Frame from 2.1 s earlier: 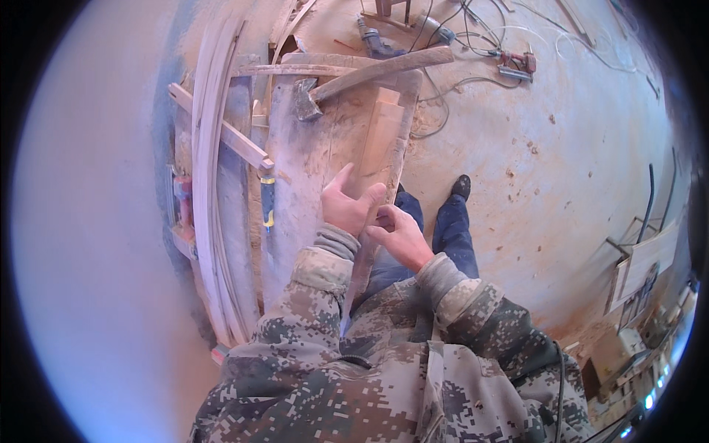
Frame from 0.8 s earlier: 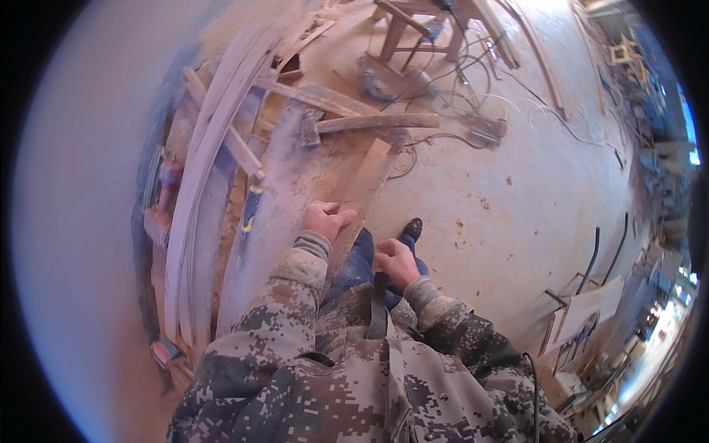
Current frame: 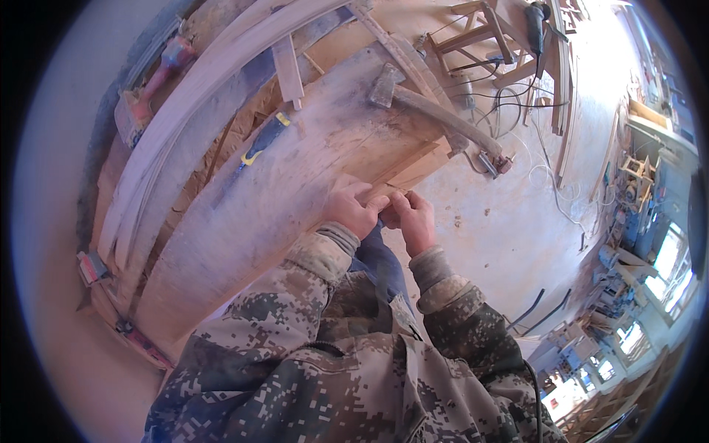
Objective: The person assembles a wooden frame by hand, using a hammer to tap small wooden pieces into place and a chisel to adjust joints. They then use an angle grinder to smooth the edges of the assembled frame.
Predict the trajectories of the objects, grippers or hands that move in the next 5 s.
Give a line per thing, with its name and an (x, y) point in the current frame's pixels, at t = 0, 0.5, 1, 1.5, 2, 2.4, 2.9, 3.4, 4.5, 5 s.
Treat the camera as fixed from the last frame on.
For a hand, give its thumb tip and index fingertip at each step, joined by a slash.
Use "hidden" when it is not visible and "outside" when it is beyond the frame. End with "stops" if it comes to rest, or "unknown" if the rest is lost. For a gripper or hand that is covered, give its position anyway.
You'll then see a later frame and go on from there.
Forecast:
wooden-handled hatchet hammer: (432, 111) (432, 111) (432, 111) (429, 109) (386, 134) (292, 179) stops
long curved wooden piece: (360, 205) (331, 228) (325, 228) (320, 239) (318, 248) (324, 232) (329, 224) (322, 210) (308, 229) (308, 229)
angle grinder: (536, 28) (536, 28) (536, 28) (536, 28) (536, 28) (536, 28) (536, 28) (536, 28) (533, 19) (582, 52)
left hand: (381, 201)/(367, 190) (386, 212)/(376, 194) (384, 211)/(374, 192) (313, 251)/(305, 234) (334, 245)/(324, 227) (332, 238)/(321, 215) (394, 187)/(385, 165) (379, 185)/(374, 162) (436, 194)/(430, 164) (518, 148)/(502, 124)
right hand: (394, 193)/(390, 202) (398, 198)/(393, 207) (390, 205)/(385, 215) (483, 150)/(488, 131) (453, 129)/(448, 122) (336, 171)/(320, 159) (491, 226)/(482, 212) (457, 247)/(450, 237) (518, 40)/(530, 35) (575, 88)/(554, 67)

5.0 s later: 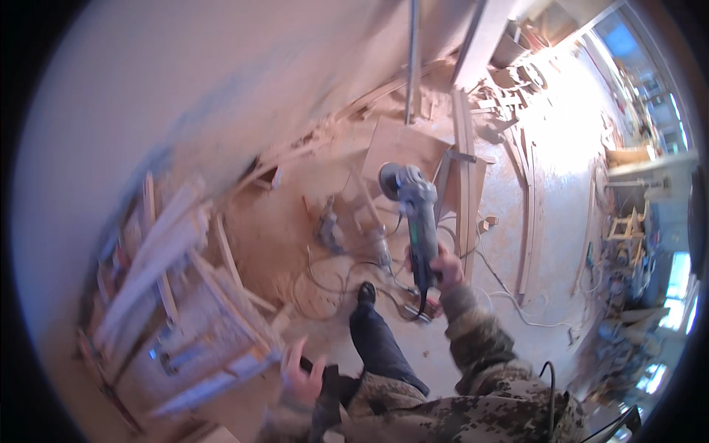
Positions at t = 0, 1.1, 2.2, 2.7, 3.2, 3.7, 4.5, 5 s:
angle grinder: (420, 221) (262, 430) (234, 409) (238, 410) (234, 409) (234, 409) (237, 409) (267, 408)
left hand: (324, 359)/(308, 339) (309, 420)/(314, 404) (273, 402)/(274, 395) (279, 405)/(280, 397) (275, 403)/(275, 396) (275, 404)/(274, 396) (277, 407)/(277, 396) (244, 371)/(220, 360)
right hand: (432, 263)/(412, 238) outside/(300, 442) (282, 427)/(280, 406) (287, 428)/(287, 410) (284, 427)/(282, 410) (283, 428)/(282, 408) (286, 426)/(286, 408) (308, 421)/(308, 409)

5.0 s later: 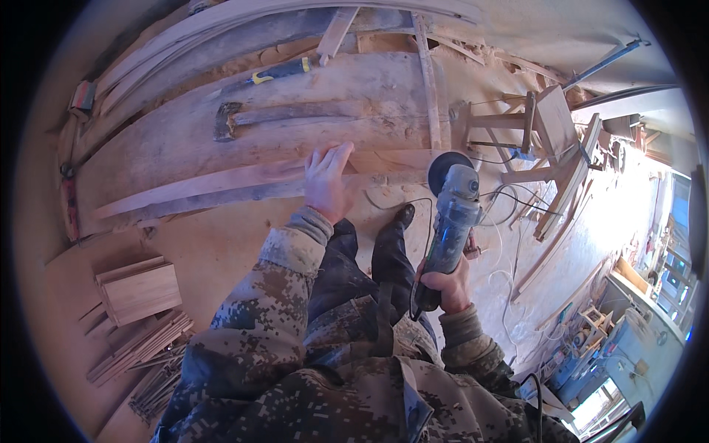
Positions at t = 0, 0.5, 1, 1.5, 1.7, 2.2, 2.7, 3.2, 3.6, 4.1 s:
angle grinder: (452, 225) (444, 232) (375, 203) (377, 209) (375, 211) (385, 213) (366, 213) (373, 211) (379, 208) (384, 206)
left hand: (361, 178)/(351, 143) (355, 174)/(341, 139) (402, 230)/(401, 223) (406, 237)/(401, 231) (406, 240)/(401, 235) (410, 241)/(405, 236) (401, 241)/(398, 236) (405, 238)/(402, 234) (410, 238)/(406, 233) (412, 235)/(408, 230)
right hand: (428, 278)/(427, 263) (417, 283)/(423, 266) (375, 274)/(375, 245) (376, 280)/(379, 252) (375, 283)/(378, 252) (375, 281)/(383, 245) (367, 282)/(374, 245) (372, 281)/(378, 240) (377, 279)/(383, 239) (379, 279)/(383, 244)

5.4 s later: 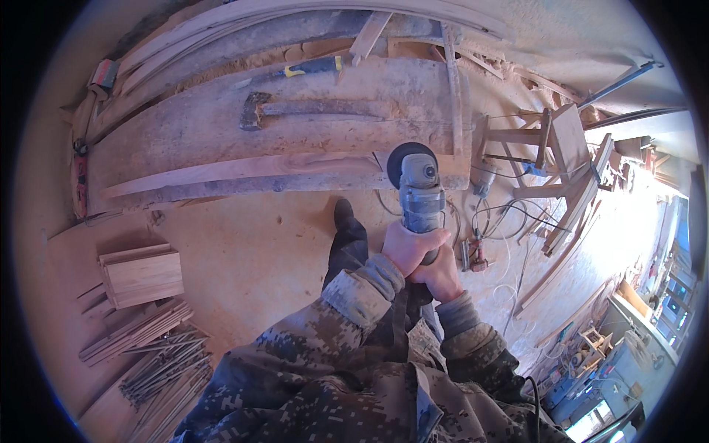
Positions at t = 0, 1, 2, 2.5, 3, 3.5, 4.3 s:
long curved wooden piece: (280, 165) (280, 165) (284, 174) (221, 183) (245, 194) (260, 195) (284, 190)
angle grinder: (421, 202) (484, 234) (586, 227) (583, 151) (578, 139) (571, 147) (592, 134)
left hand: (445, 233)/(440, 227) (413, 195)/(401, 166) (362, 177)/(353, 149) (340, 194)/(333, 155) (333, 193)/(324, 166) (349, 189)/(331, 165) (365, 191)/(343, 153)
right hand: (406, 270)/(413, 245) (464, 287)/(454, 251) (531, 258)/(537, 238) (557, 178)/(575, 161) (556, 163)/(564, 148) (558, 168)/(572, 155) (439, 195)/(442, 160)

